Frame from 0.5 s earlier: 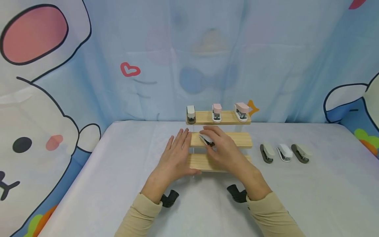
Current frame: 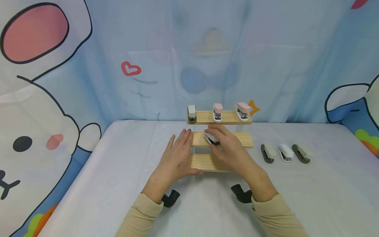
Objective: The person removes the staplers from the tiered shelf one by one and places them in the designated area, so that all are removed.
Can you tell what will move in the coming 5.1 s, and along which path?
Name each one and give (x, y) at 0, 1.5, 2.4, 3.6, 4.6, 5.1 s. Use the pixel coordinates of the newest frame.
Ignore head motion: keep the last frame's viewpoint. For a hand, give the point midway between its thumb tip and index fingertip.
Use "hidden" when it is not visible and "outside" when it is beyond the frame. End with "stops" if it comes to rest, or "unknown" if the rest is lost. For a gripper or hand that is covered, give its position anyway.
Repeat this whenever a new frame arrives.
white mini stapler: (212, 138) (234, 143) (253, 149) (278, 158) (275, 170) (272, 176)
right hand: (218, 137) (239, 142) (256, 147) (279, 156) (281, 168) (279, 170)

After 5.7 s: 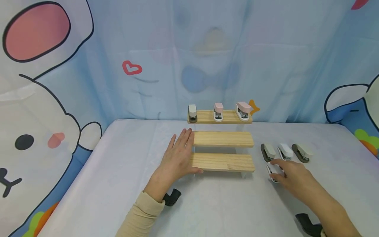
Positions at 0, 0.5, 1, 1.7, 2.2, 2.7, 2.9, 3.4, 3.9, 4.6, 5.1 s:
pink mini stapler: (243, 111) (243, 111) (243, 111) (243, 111) (243, 111) (243, 111) (243, 111) (241, 112) (246, 115) (261, 120) (272, 129)
right hand: (279, 167) (281, 150) (274, 135) (259, 118) (250, 113) (243, 112) (241, 112) (244, 112) (249, 115) (263, 120) (274, 129)

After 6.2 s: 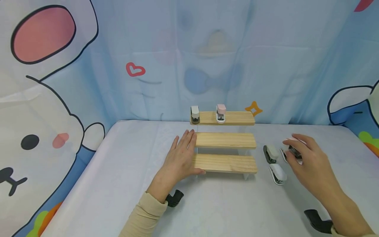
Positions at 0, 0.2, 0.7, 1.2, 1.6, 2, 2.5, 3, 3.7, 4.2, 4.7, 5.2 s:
pink mini stapler: (295, 151) (298, 155) (299, 160) (300, 165) (300, 170) (295, 175) (296, 174) (296, 175) (299, 173) stops
right hand: (294, 148) (297, 151) (298, 156) (297, 163) (296, 167) (298, 168) (299, 169) (299, 168) (296, 156) (289, 144) (277, 133) (264, 126)

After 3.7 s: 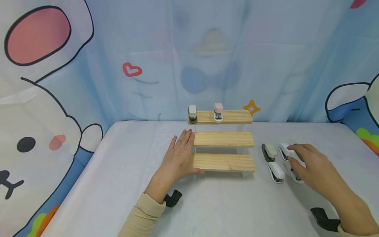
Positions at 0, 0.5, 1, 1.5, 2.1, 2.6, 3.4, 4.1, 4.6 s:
right hand: (294, 154) (287, 142) (275, 132) (262, 125) (246, 120) (237, 115) (224, 112) (226, 113) (227, 113)

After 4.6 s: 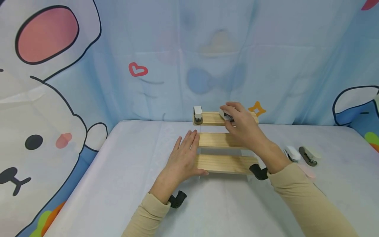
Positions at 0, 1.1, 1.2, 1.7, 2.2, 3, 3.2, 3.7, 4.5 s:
pink mini stapler: (227, 116) (242, 124) (244, 124) (253, 129) (262, 135) (281, 148) (287, 150) (304, 154) (325, 164)
right hand: (233, 115) (247, 122) (248, 123) (256, 127) (265, 133) (282, 144) (286, 146) (302, 148) (321, 157)

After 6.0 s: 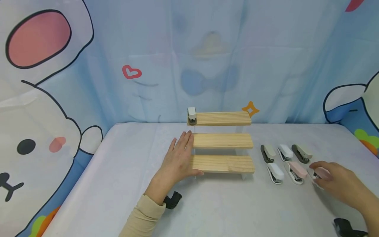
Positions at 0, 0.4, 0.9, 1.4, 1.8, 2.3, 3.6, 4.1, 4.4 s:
right hand: (320, 173) (320, 168) (318, 166) (314, 156) (303, 146) (287, 138) (251, 128) (238, 125) (231, 123)

